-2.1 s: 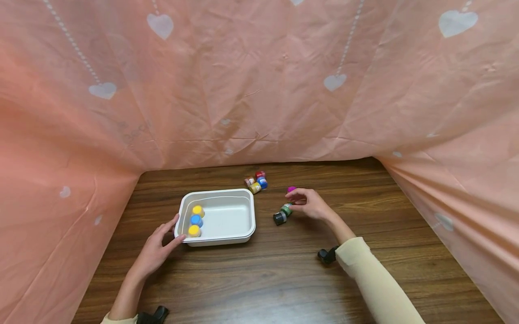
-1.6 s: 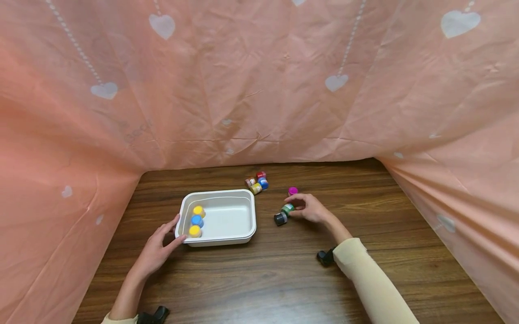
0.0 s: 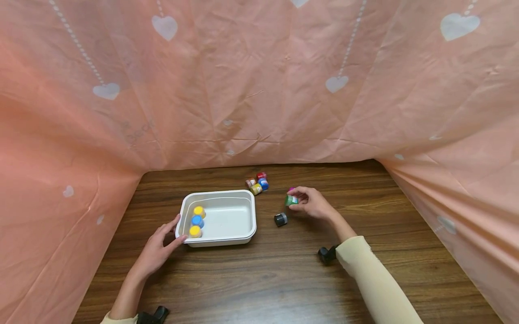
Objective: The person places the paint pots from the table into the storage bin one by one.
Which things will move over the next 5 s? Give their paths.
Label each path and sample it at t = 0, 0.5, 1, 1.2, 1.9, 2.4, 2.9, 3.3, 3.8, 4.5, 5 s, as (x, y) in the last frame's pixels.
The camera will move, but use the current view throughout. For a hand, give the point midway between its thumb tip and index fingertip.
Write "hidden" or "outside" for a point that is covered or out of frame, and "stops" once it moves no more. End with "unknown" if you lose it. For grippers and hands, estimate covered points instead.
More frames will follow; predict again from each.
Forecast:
green paint pot: (292, 200) (289, 194) (281, 190) (277, 190) (257, 188) (241, 190) (223, 193) (214, 197) (211, 203) (210, 211) (212, 213)
right hand: (294, 201) (290, 195) (285, 191) (281, 190) (259, 189) (243, 191) (225, 195) (216, 199) (214, 204) (214, 213) (216, 215)

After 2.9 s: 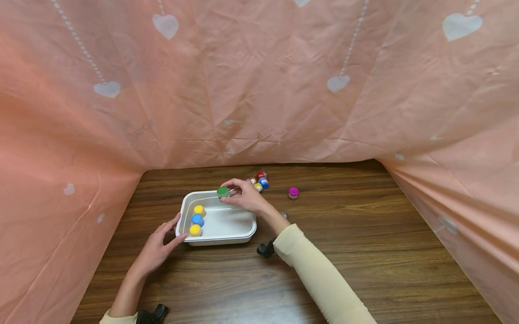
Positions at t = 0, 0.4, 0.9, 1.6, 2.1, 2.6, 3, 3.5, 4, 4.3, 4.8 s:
green paint pot: (223, 193) (214, 196) (211, 202) (211, 210) stops
right hand: (226, 195) (217, 198) (215, 204) (214, 212) (216, 214) (217, 212) (218, 211) (218, 212) (218, 211) (223, 207) (248, 204)

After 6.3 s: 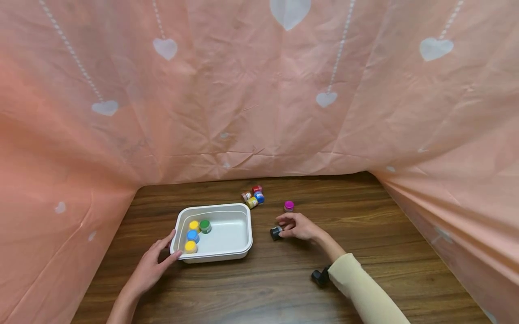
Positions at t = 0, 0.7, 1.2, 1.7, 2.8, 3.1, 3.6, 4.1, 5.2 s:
black paint pot: (277, 232) (275, 231) (276, 229) (270, 222) (236, 213) (228, 214) (218, 216) (208, 220) (207, 229)
right hand: (282, 227) (281, 231) (283, 229) (276, 222) (242, 213) (234, 213) (223, 216) (214, 220) (211, 228)

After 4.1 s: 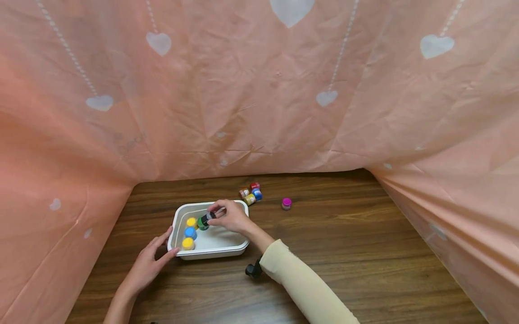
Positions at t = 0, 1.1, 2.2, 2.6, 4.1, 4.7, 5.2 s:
black paint pot: (207, 219) (206, 227) (208, 231) (207, 230) (201, 232) stops
right hand: (212, 218) (209, 226) (210, 232) (209, 232) (209, 229) (249, 204) (284, 195)

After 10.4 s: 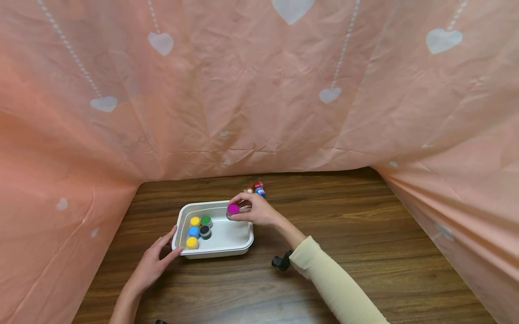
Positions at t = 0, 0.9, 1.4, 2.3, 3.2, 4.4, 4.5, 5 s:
magenta paint pot: (233, 211) (215, 225) (210, 234) (209, 240) (204, 241) stops
right hand: (234, 212) (216, 227) (212, 236) (212, 243) (214, 240) (214, 232) (216, 225) (250, 185)

